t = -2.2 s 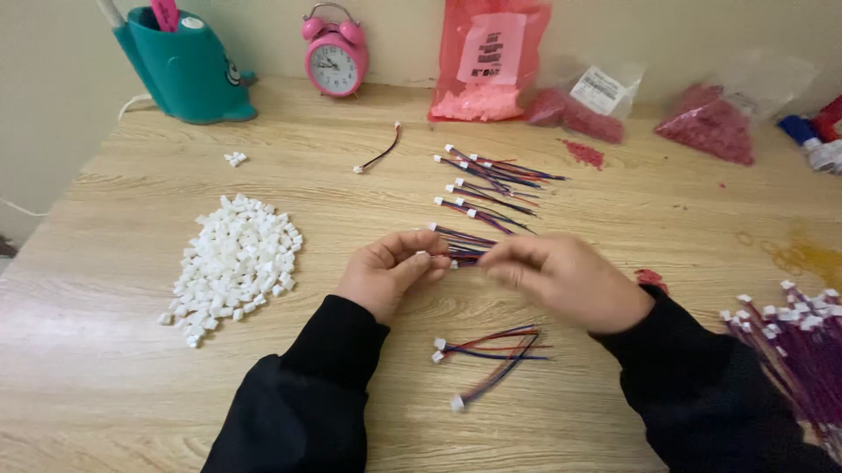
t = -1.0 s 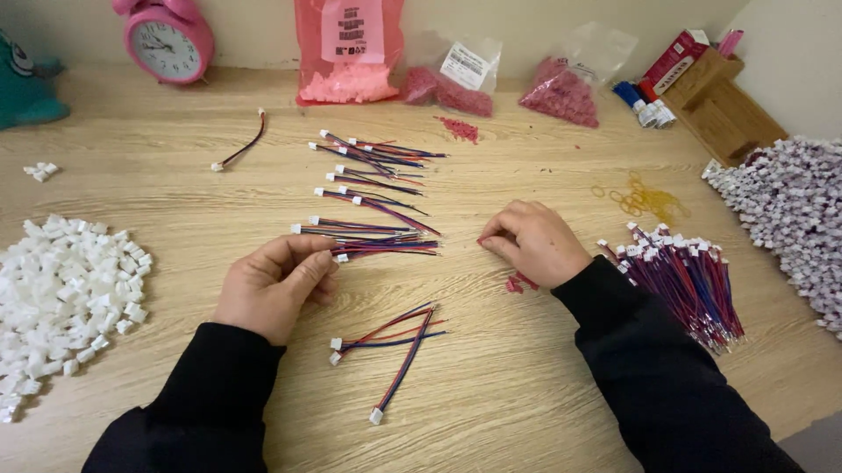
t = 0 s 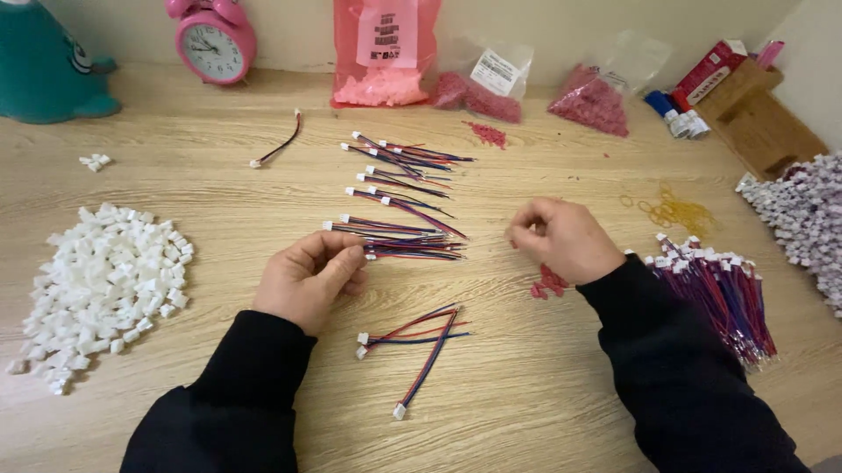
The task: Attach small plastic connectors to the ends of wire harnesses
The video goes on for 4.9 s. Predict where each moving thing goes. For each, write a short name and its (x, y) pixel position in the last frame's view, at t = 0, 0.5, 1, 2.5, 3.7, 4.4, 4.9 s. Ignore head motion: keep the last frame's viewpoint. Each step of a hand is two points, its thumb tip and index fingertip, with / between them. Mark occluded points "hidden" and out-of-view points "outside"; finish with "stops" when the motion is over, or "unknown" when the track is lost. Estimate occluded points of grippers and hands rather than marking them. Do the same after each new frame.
red and blue wire harness with white plug: (410, 250) (392, 245) (393, 240) (399, 247) (414, 284) (392, 313) (392, 313)
red and blue wire harness with white plug: (414, 255) (414, 255) (414, 255) (414, 255) (414, 255) (395, 252) (419, 252)
small red plastic clip: (446, 242) (404, 239) (359, 243) hidden hidden hidden hidden
left hand: (360, 251)/(362, 243) (362, 256)/(360, 238) (349, 243)/(348, 226) (361, 251)/(355, 218) (371, 268)/(367, 241) (354, 250)/(356, 239) (375, 261)/(377, 248)
right hand: (512, 236)/(512, 231) (406, 251)/(395, 229) (357, 251)/(353, 232) (362, 257)/(362, 247) (397, 230)/(392, 225) (395, 252)/(401, 248) (524, 241)/(528, 235)

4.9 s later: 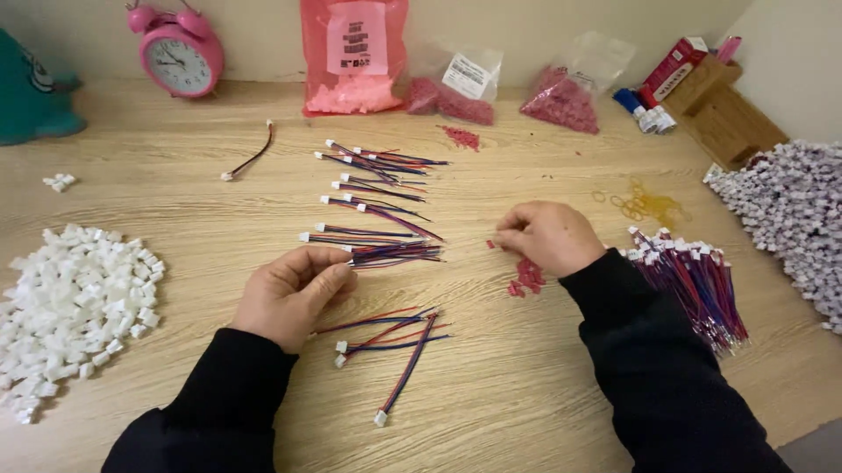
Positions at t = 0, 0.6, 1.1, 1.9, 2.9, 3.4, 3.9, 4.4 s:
red and blue wire harness with white plug: (395, 258) (393, 258) (393, 258) (376, 251) (374, 263) (375, 271) (383, 293) (397, 318)
small red plastic clip: (491, 243) (484, 242) (439, 249) (340, 263) (327, 264) (339, 280) hidden hidden
left hand: (349, 269)/(351, 256) (347, 268)/(349, 255) (346, 269)/(347, 257) (335, 257)/(337, 247) (334, 260)/(329, 240) (340, 274)/(336, 244) (310, 258)/(308, 237) (315, 258)/(318, 245)
right hand: (498, 241)/(502, 234) (488, 241)/(489, 235) (478, 225)/(484, 222) (353, 269)/(344, 249) (333, 267)/(327, 251) (342, 285)/(339, 274) (355, 281)/(347, 285) (364, 262)/(367, 256)

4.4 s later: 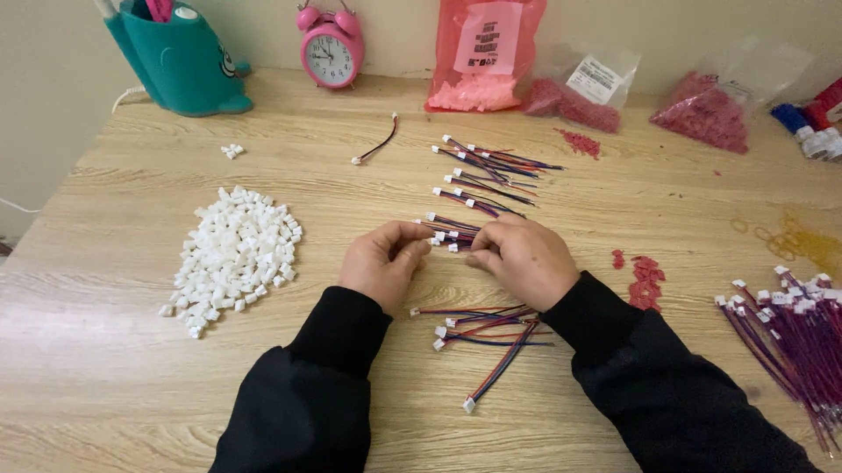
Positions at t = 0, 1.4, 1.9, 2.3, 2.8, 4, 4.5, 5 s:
red and blue wire harness with white plug: (463, 242) (486, 250) (484, 260) (486, 260) (486, 261) (478, 244) (478, 250) (479, 252)
small red plastic clip: hidden hidden hidden (606, 242) (602, 241) (445, 243) (446, 247) (445, 251)
right hand: (471, 256)/(474, 251) (606, 240)/(612, 240) (602, 245)/(608, 249) (621, 229)/(622, 227) (603, 242)/(607, 238) (447, 247)/(446, 238) (446, 249)/(443, 240) (445, 252)/(440, 241)

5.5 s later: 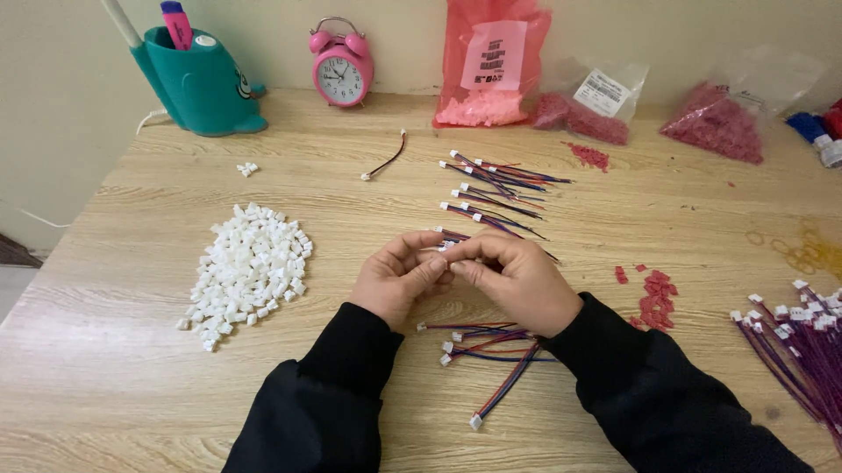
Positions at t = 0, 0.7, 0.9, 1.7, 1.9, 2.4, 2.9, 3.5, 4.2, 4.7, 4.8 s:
red and blue wire harness with white plug: (487, 263) (491, 267) (490, 269) (488, 314) stops
red and blue wire harness with white plug: hidden hidden hidden (472, 251) (476, 253) (495, 270) (493, 278) (490, 270) (482, 261) stops
small red plastic clip: (641, 268) (641, 268) (641, 268) (641, 268) (641, 268) hidden hidden hidden (450, 263) stops
left hand: (442, 261)/(440, 240) (458, 271)/(456, 242) (456, 273)/(453, 238) (433, 268)/(433, 236) (436, 263)/(433, 236) (437, 267)/(440, 253) (441, 262)/(445, 253) (442, 265)/(446, 254) (439, 259)/(438, 239) stops
right hand: (453, 268)/(444, 259) (455, 271)/(453, 265) (454, 270)/(452, 265) (485, 257)/(489, 248) (484, 248)/(489, 246) (587, 236)/(589, 232) (642, 267)/(646, 264) (623, 237)/(622, 224) (456, 272)/(445, 252) (450, 268)/(448, 256) (450, 264)/(447, 256)

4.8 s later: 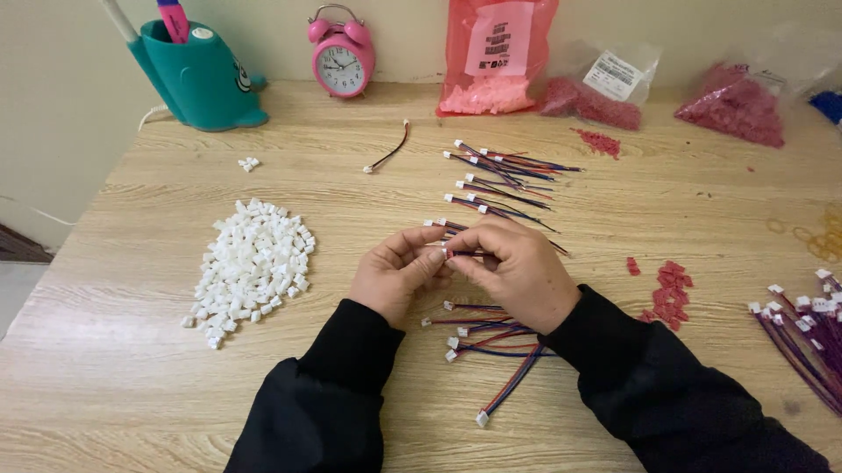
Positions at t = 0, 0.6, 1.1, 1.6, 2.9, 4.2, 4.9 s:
red and blue wire harness with white plug: (482, 255) (486, 256) (487, 258) (491, 256) (490, 268) (489, 270) (494, 273)
left hand: (440, 253)/(440, 234) (447, 258)/(446, 235) (453, 263)/(454, 234) (448, 258)/(444, 229) (458, 268)/(455, 232) (460, 271)/(455, 237) (466, 278)/(467, 243)
right hand: (454, 257)/(450, 249) (454, 259)/(450, 250) (457, 262)/(453, 253) (457, 262)/(453, 256) (459, 272)/(459, 268) (458, 275)/(458, 267) (465, 277)/(460, 272)

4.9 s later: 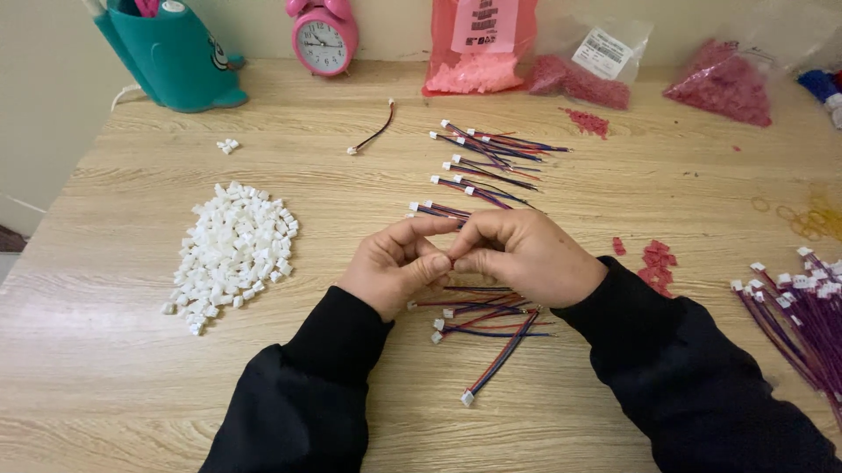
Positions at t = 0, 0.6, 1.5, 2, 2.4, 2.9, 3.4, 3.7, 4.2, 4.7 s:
red and blue wire harness with white plug: (479, 254) (479, 250) (476, 242) (471, 240) (477, 245) (477, 243) (477, 248) (478, 254) (485, 316) (485, 316)
red and blue wire harness with white plug: hidden hidden hidden hidden hidden hidden hidden (453, 222) (453, 222) (526, 221)
left hand: (451, 259)/(451, 224) (448, 255)/(447, 226) (433, 239)/(434, 217) (431, 234)/(430, 215) (434, 235)/(433, 212) (433, 240)/(432, 216) (449, 250)/(452, 229) (390, 221)/(393, 204) (436, 231)/(438, 218) (425, 234)/(422, 225)
right hand: (449, 258)/(444, 253) (445, 252)/(443, 248) (445, 244)/(443, 237) (441, 241)/(437, 229) (435, 244)/(430, 235) (444, 250)/(436, 241) (445, 256)/(445, 246) (451, 253)/(446, 241) (489, 280)/(476, 277) (616, 248)/(623, 239)

